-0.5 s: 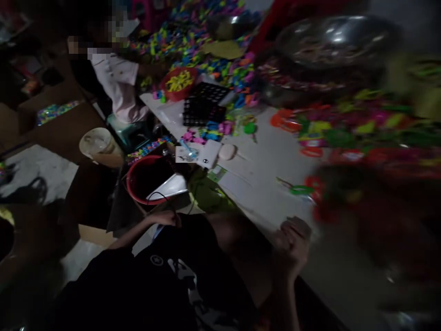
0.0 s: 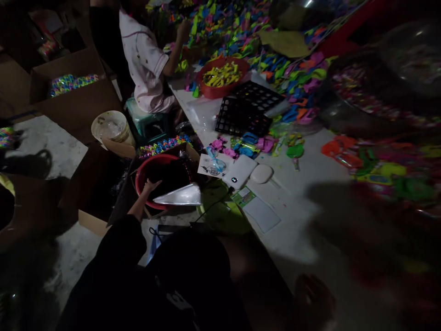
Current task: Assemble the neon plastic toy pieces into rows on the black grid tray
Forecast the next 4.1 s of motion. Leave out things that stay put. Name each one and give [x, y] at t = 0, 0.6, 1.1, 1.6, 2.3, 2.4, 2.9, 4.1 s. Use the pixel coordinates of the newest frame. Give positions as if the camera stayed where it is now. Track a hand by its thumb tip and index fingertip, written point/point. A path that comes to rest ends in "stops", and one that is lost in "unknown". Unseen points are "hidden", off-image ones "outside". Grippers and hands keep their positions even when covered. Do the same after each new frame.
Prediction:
left hand: [162, 181]/[149, 178] [158, 182]/[147, 175] [162, 177]/[153, 176] [160, 179]/[155, 170] [167, 178]/[158, 169] [167, 178]/[158, 169] [155, 182]/[142, 171] unknown
right hand: [298, 279]/[298, 276] [290, 272]/[291, 270] [290, 271]/[289, 268] [289, 271]/[285, 267] [286, 272]/[283, 266] [285, 272]/[280, 268] [286, 271]/[279, 267] outside/[429, 317]

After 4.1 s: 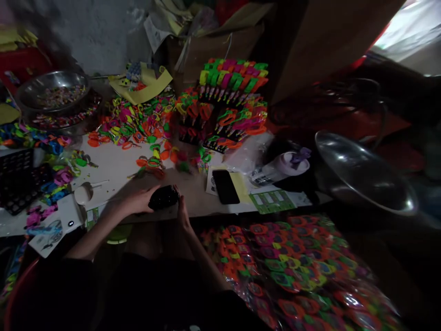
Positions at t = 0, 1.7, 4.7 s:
empty black grid tray: [164, 197] [147, 196] [157, 191]
green and white label sheet: [271, 200] [271, 200] [205, 219]
right hand: [182, 195]/[173, 186] [167, 187]/[163, 180] [216, 232]/[207, 222]

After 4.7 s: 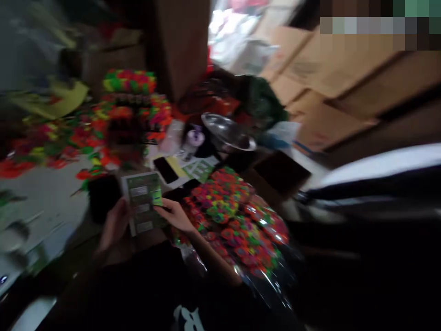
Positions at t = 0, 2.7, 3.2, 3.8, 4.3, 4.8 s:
green and white label sheet: [143, 203] hidden [121, 245] [103, 268] [96, 270] [92, 273]
right hand: [153, 209]/[148, 206] [133, 213]/[132, 214] [128, 232]/[125, 228] [113, 253]/[114, 255] [109, 251]/[105, 253] [110, 252]/[104, 252]

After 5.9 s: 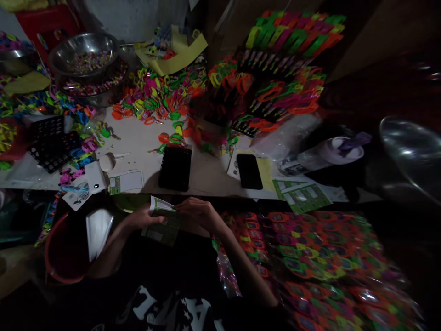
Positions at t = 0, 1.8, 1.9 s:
green and white label sheet: [163, 220] [186, 205] [199, 198]
left hand: [168, 220]/[172, 212] [184, 151]/[182, 147] unknown
right hand: [180, 212]/[175, 213] [182, 178]/[176, 191] [192, 175]/[187, 188]

